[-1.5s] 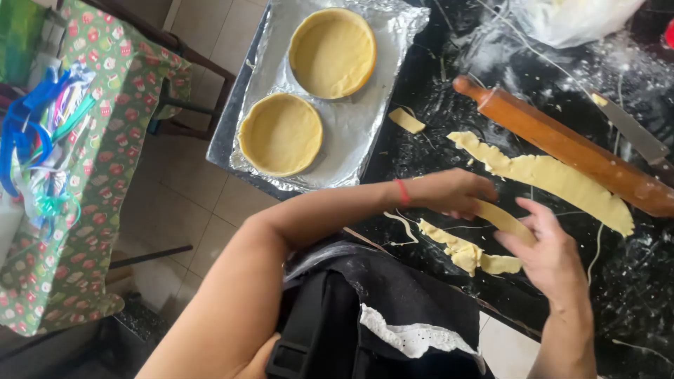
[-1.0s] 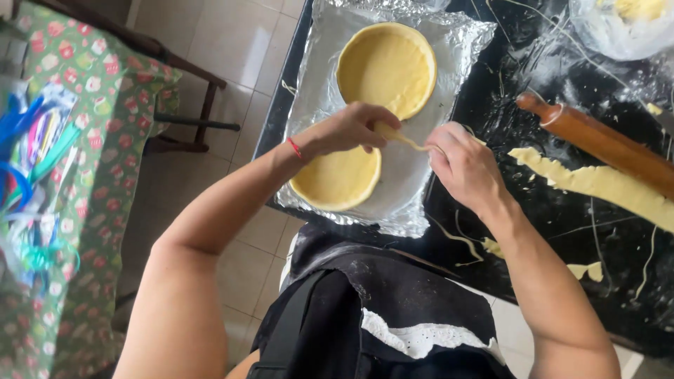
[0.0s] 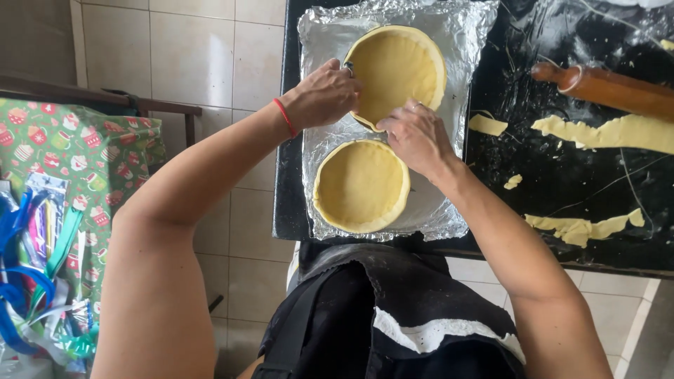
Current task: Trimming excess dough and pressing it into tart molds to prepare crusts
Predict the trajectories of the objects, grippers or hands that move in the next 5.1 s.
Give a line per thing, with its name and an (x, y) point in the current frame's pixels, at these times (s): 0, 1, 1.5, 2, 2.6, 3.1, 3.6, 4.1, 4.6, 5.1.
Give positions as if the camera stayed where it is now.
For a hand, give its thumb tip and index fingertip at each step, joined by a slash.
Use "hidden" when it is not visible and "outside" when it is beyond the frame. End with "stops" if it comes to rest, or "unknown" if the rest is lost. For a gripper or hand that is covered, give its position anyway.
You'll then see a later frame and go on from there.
flat strip of dough: (365, 122) (375, 126) (390, 122) (391, 126) hidden hidden hidden hidden hidden hidden
left hand: (358, 101)/(353, 108) (367, 112)/(353, 124) (380, 133)/(368, 128) (382, 115)/(368, 126) (397, 115)/(388, 131) (386, 116)/(384, 130) (349, 101)/(349, 115) (338, 105)/(346, 113) (365, 110)/(348, 128) (359, 117)/(356, 130)
right hand: (391, 132)/(378, 123) (397, 123)/(383, 125) (404, 111)/(395, 117) (416, 114)/(403, 118) (411, 134)/(404, 131) (409, 128)/(411, 133) (402, 127)/(401, 128) (402, 126)/(403, 131) (366, 136)/(374, 130) (403, 132)/(410, 125)

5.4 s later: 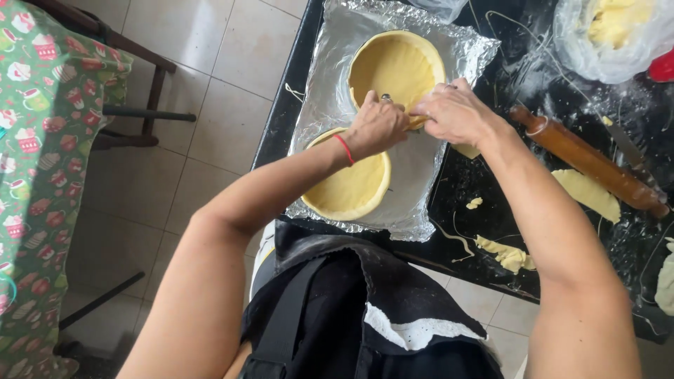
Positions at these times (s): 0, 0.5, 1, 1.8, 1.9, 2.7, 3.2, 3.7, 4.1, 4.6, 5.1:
left hand: (403, 137)/(399, 131) (415, 113)/(395, 132) (410, 126)/(397, 136) (410, 125)/(397, 140) (406, 125)/(398, 139) (395, 129)/(392, 133) (366, 87)/(359, 95) (353, 106)/(373, 103) (370, 100)/(373, 104) (356, 87)/(359, 93) (361, 86)/(363, 96)
right hand: (426, 120)/(419, 120) (427, 114)/(435, 127) (416, 121)/(427, 129) (481, 137)/(456, 126) (442, 135)/(429, 127) (410, 128)/(414, 128) (416, 126)/(415, 139) (398, 128)/(397, 132) (390, 130)/(387, 133) (356, 113)/(353, 113) (366, 121)/(361, 123)

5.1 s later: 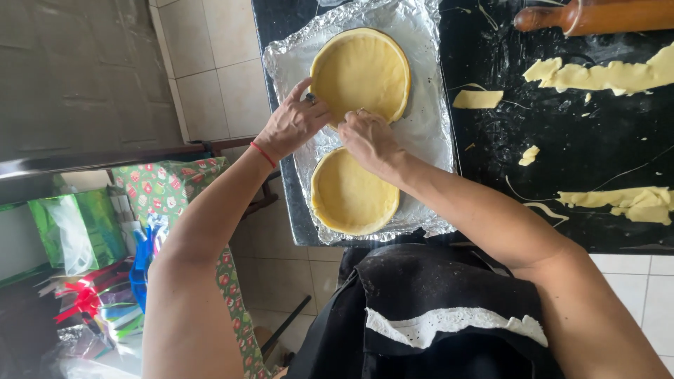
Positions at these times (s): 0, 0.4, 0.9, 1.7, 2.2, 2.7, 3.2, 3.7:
left hand: (324, 112)/(329, 120) (327, 120)/(336, 125) (329, 117)/(329, 131) (336, 125)/(341, 126) (398, 123)/(405, 119) (396, 124)/(403, 125) (399, 125)/(407, 124) (323, 63)/(326, 61)
right hand: (352, 134)/(351, 138) (370, 121)/(367, 127) (378, 137)/(376, 122) (389, 135)/(377, 121) (407, 70)/(414, 45) (398, 61)/(408, 49) (385, 56)/(393, 48) (375, 34)/(372, 26)

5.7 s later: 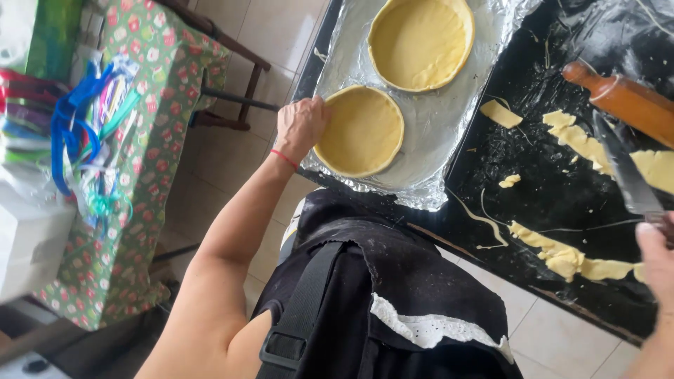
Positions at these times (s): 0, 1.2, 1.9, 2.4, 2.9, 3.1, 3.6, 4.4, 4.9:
kitchen knife with dark handle: hidden (340, 144) (308, 121) (314, 142) (304, 133) (296, 128) (293, 135) (286, 145) (306, 152)
long tangled dough trimming: hidden hidden hidden hidden (304, 122) (308, 125) (306, 129) (306, 136) (309, 124)
left hand: (326, 106)/(316, 111) (321, 111)/(326, 98) (322, 88)/(325, 58) (318, 96)/(329, 93) (288, 123)/(296, 119) (290, 123)/(303, 120) (288, 127)/(302, 124) (295, 134)/(303, 132) (309, 139)/(313, 135)

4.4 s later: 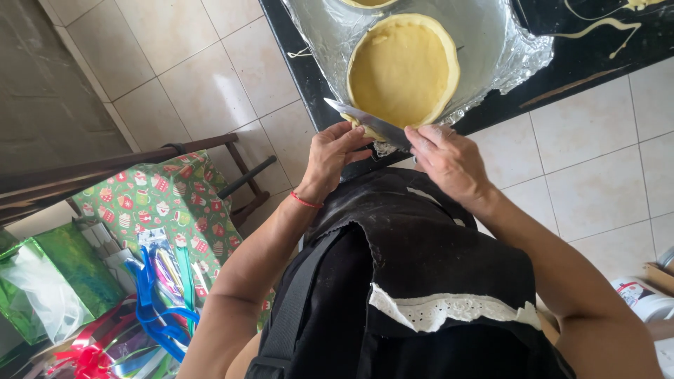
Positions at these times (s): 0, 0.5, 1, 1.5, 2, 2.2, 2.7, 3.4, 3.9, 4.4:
kitchen knife with dark handle: (389, 133) (424, 110) outside (503, 5) (461, 87) (426, 86) (432, 93) (449, 100) (479, 107) outside
long tangled dough trimming: (361, 127) (367, 106) outside stops
short thin dough trimming: hidden hidden hidden hidden hidden hidden (429, 112) (418, 129) (439, 129) outside
left hand: (362, 129)/(358, 125) (395, 111)/(389, 107) (553, 73)/(551, 41) (365, 109)/(358, 135) (368, 82)/(365, 94) (402, 67)/(405, 74) (407, 106)/(409, 106) (427, 135)/(411, 116) (436, 132)/(432, 117) outside
right hand: (413, 147)/(406, 131) (450, 144)/(453, 120) outside (544, 11)/outside (497, 70)/(471, 62) (440, 75)/(422, 79) (448, 84)/(434, 80) (470, 87)/(456, 83) (507, 103)/(486, 93) outside

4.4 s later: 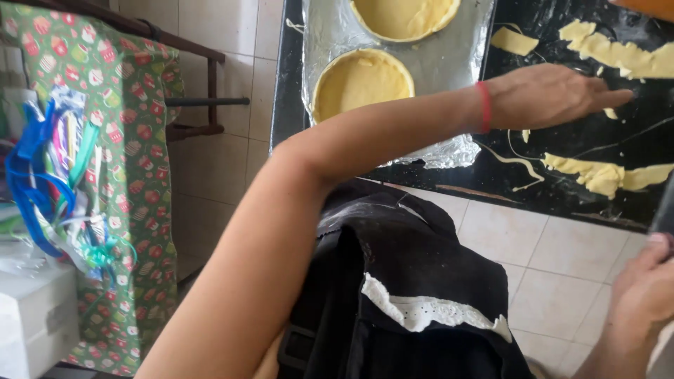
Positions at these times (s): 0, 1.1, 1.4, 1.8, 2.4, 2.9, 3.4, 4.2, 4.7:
kitchen knife with dark handle: (666, 208) (370, 177) (383, 184) (383, 188) (409, 187) (424, 168) (428, 165) (443, 149) (450, 125)
short thin dough trimming: (609, 109) hidden hidden hidden hidden hidden hidden hidden (639, 109)
thin curled dough trimming: hidden (389, 158) (389, 158) (389, 158) (415, 159) (428, 137) (447, 128) (427, 96) (432, 77)
left hand: (576, 89)/(635, 87) (337, 149)/(342, 148) (338, 150)/(341, 149) (397, 145)/(407, 152) (418, 147)/(419, 152) (430, 133)/(429, 137) (445, 124)/(437, 127) (439, 85)/(435, 93) (444, 61)/(440, 66)
right hand: (662, 235)/(663, 242) (358, 206)/(369, 188) (369, 213)/(385, 192) (367, 217)/(383, 196) (395, 214)/(410, 192) (425, 201)/(428, 173) (415, 191)/(435, 170) (452, 174)/(447, 150) (461, 148)/(458, 129)

